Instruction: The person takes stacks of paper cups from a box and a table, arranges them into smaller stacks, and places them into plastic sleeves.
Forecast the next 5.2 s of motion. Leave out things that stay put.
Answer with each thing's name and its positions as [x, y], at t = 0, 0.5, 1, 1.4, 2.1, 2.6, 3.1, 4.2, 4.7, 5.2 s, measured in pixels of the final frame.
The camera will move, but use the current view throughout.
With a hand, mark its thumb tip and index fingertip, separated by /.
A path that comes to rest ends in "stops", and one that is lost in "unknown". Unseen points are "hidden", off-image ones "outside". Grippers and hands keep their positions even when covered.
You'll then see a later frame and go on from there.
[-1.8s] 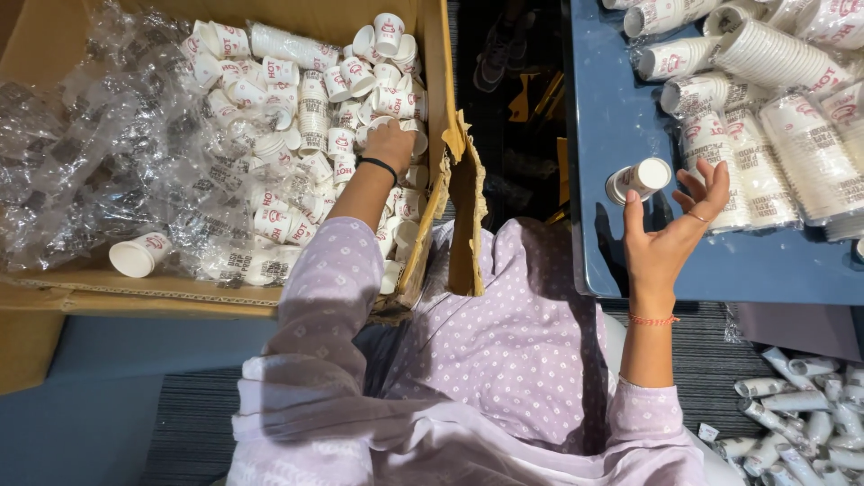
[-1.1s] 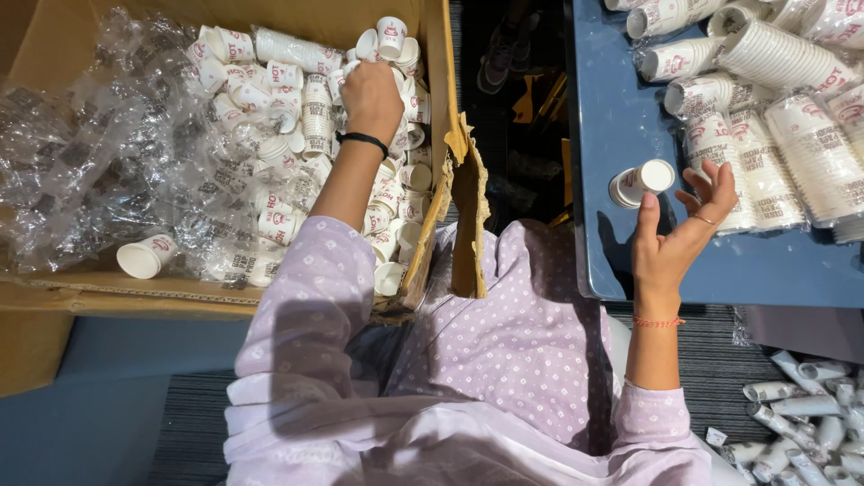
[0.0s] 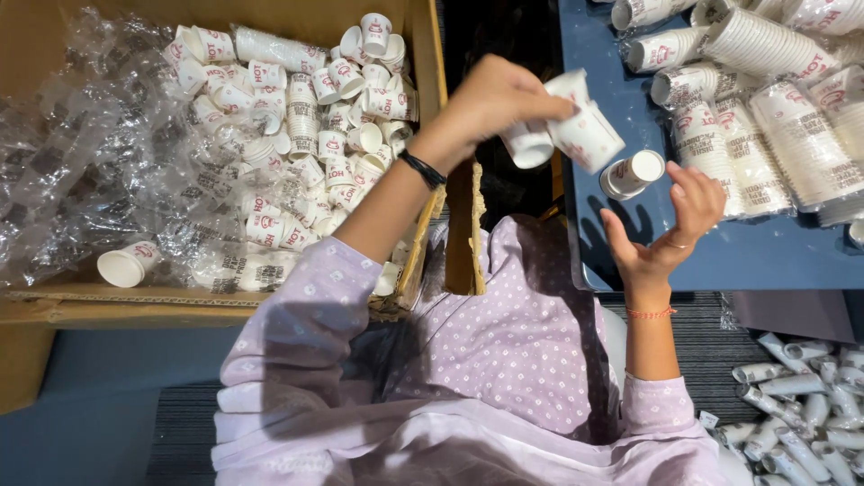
handful of white paper cups: [543, 130] [550, 190] [554, 216] [544, 209] [561, 183] [611, 187] hidden hidden hidden hidden
white paper cup with red print: [589, 136] [674, 179] [653, 167] hidden hidden hidden hidden hidden hidden hidden
white paper cup with red print: [567, 92] [570, 159] [595, 193] [674, 184] hidden hidden hidden hidden hidden hidden
left hand: [565, 113]/[550, 117] [573, 158]/[570, 176] [582, 168]/[585, 196] [578, 170]/[566, 190] [585, 159]/[578, 184] [604, 184]/[608, 152] [602, 165]/[611, 157] [372, 267]/[370, 197] [383, 256]/[388, 224] [393, 206]/[389, 214]
right hand: [603, 201]/[673, 182] [645, 194]/[708, 186] [595, 206]/[646, 179] [649, 195]/[687, 184] [648, 175]/[676, 152] [593, 206]/[631, 180] [627, 176]/[673, 153] [648, 189]/[739, 170] [653, 189]/[739, 170] [662, 188]/[741, 169]

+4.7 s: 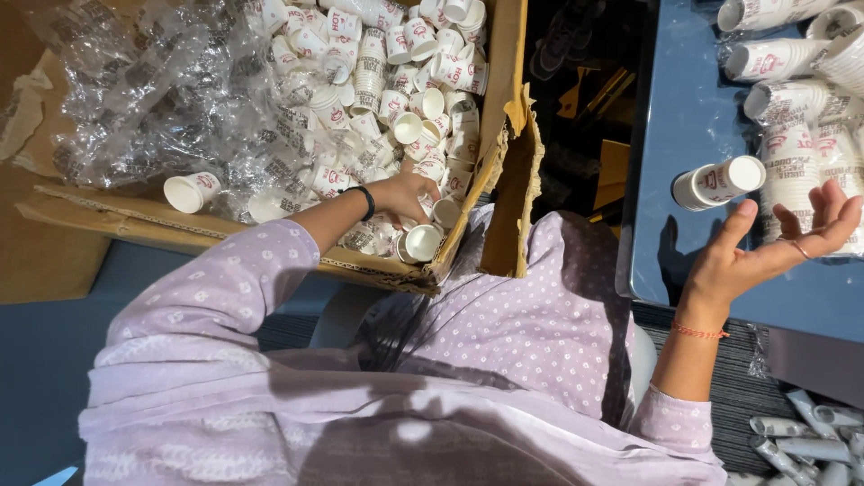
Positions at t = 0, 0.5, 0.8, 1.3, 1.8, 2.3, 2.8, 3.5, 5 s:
bunch of nested paper cups: hidden hidden [442, 207] [450, 203] [443, 210] [422, 110] [637, 133] [671, 177] [671, 227]
white paper cup with red print: hidden hidden hidden hidden hidden hidden [673, 76] [693, 133] [794, 209]
left hand: [426, 229]/[435, 199] [446, 181]/[439, 189] [449, 206]/[441, 189] [434, 234]/[457, 176] [427, 228]/[452, 183] [413, 122]/[432, 78] [641, 122]/[676, 77] [668, 177]/[692, 138] [652, 225]/[672, 210]
right hand: [735, 211]/[844, 207] [745, 212]/[845, 206] [754, 212]/[850, 207] [756, 216]/[847, 208] [758, 217]/[850, 208] [758, 216]/[844, 208] [726, 226]/[804, 218] [745, 218]/[814, 217] [754, 238]/[799, 220]

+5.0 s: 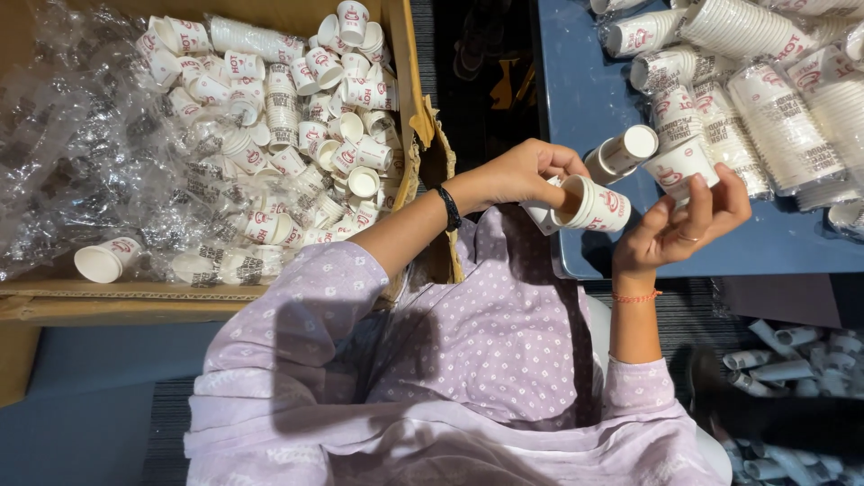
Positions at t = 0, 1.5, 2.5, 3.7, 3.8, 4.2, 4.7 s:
upside-down stack of paper cups: [620, 154] [620, 154] [620, 154] [646, 121] [645, 119] [650, 151] [612, 315]
bunch of nested paper cups: [589, 205] [566, 170] [606, 164] [593, 139] [594, 140] [624, 178] [589, 287]
left hand: [571, 207]/[586, 189] [573, 163]/[557, 165] [577, 156]/[607, 141] [569, 139]/[582, 135] [573, 140]/[584, 135] [601, 172]/[624, 158] [567, 285]/[580, 279]
right hand: [657, 201]/[688, 178] [571, 158]/[551, 99] [635, 171]/[658, 138] [602, 150]/[683, 86] [599, 152]/[682, 91] [597, 178]/[653, 134] [580, 296]/[615, 252]

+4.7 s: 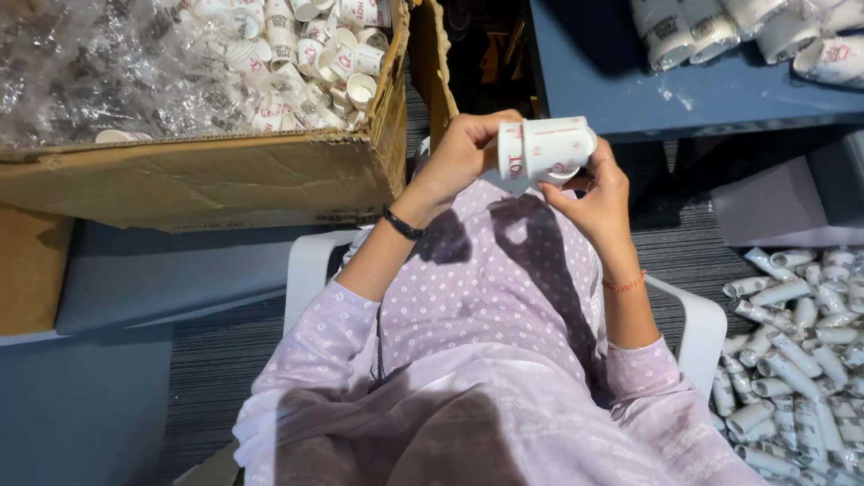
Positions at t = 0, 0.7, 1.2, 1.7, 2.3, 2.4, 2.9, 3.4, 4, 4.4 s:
upside-down stack of paper cups: [564, 173] [506, 243] [507, 263] [505, 307] [525, 318] [527, 318] [529, 310] [533, 292] [531, 281] [531, 273]
bunch of nested paper cups: [543, 149] [472, 208] [476, 208] [490, 228] [518, 242] [520, 243] [532, 255] [535, 255] [537, 251] hidden
left hand: [523, 147]/[535, 143] [465, 216]/[470, 185] [470, 225]/[472, 189] [471, 251]/[482, 218] [502, 267]/[511, 244] [504, 271]/[515, 247] [517, 299]/[536, 276] [519, 294]/[537, 279] [499, 273]/[533, 271] [440, 220]/[458, 209]
right hand: [542, 179]/[571, 133] [502, 270]/[505, 233] [504, 292]/[504, 249] [505, 336]/[494, 289] [518, 331]/[525, 254] [520, 329]/[530, 250] [525, 318]/[542, 242] [524, 313]/[540, 240] [520, 304]/[541, 231] [521, 302]/[534, 239]

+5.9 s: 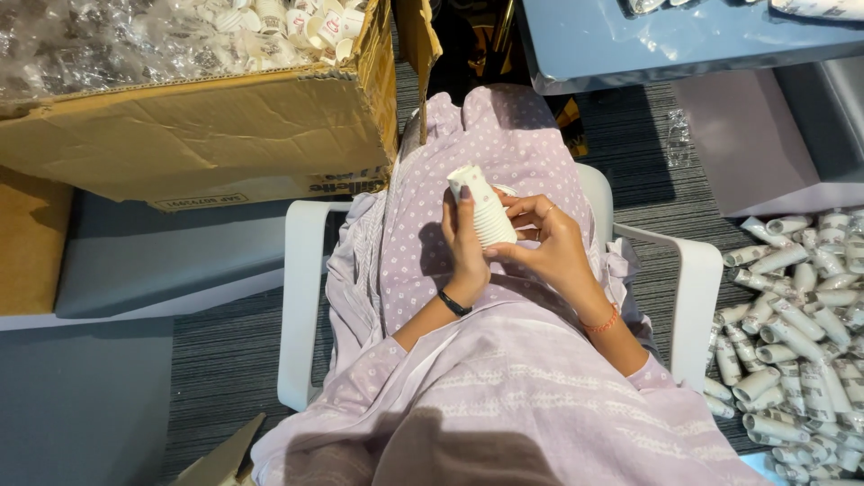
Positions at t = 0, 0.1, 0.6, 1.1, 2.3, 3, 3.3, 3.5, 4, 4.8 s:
upside-down stack of paper cups: [482, 208] [469, 206] [426, 182] [464, 197] [478, 202] [474, 192] stops
white paper cup with red print: [504, 193] [504, 193] [494, 202] [518, 161] [481, 184] hidden hidden hidden hidden hidden
left hand: [462, 193]/[477, 187] [439, 191]/[464, 186] [397, 160]/[423, 158] [470, 178]/[474, 148] [465, 172]/[491, 174] [461, 166]/[482, 166] [459, 165]/[483, 164] [459, 166]/[484, 163] [459, 167]/[480, 160] [458, 168]/[485, 172]
right hand: [491, 250]/[507, 212] [490, 237]/[500, 210] [494, 219]/[492, 177] [536, 147]/[519, 135] [512, 165]/[497, 160] [484, 234]/[494, 151] [483, 239]/[493, 148] stops

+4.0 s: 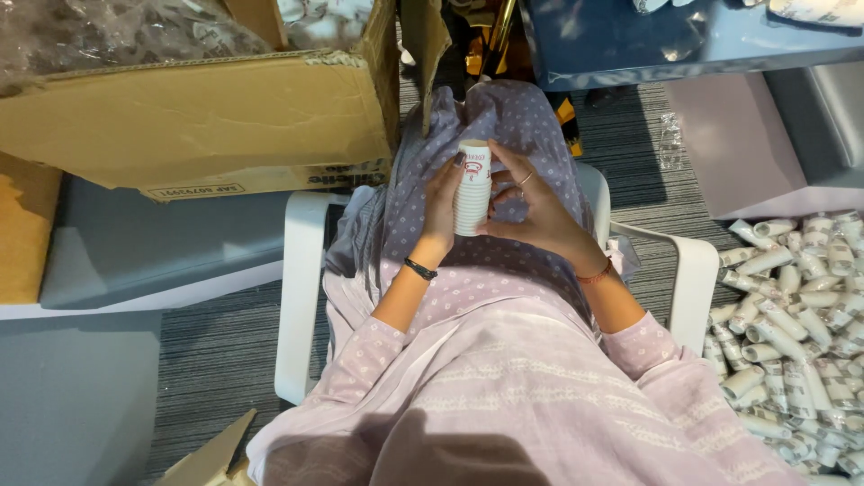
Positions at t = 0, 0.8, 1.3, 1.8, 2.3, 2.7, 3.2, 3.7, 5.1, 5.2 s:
upside-down stack of paper cups: [473, 188] [473, 191] [470, 171] [554, 100] outside outside outside outside outside outside
left hand: [457, 162]/[478, 156] [456, 163]/[483, 168] [467, 164]/[465, 146] [550, 107]/[545, 70] outside unknown
right hand: [480, 233]/[490, 143] [480, 239]/[487, 146] [466, 222]/[486, 132] [522, 155]/[536, 108] [575, 34]/outside [566, 18]/outside outside [566, 5]/outside [577, 5]/outside [576, 5]/outside

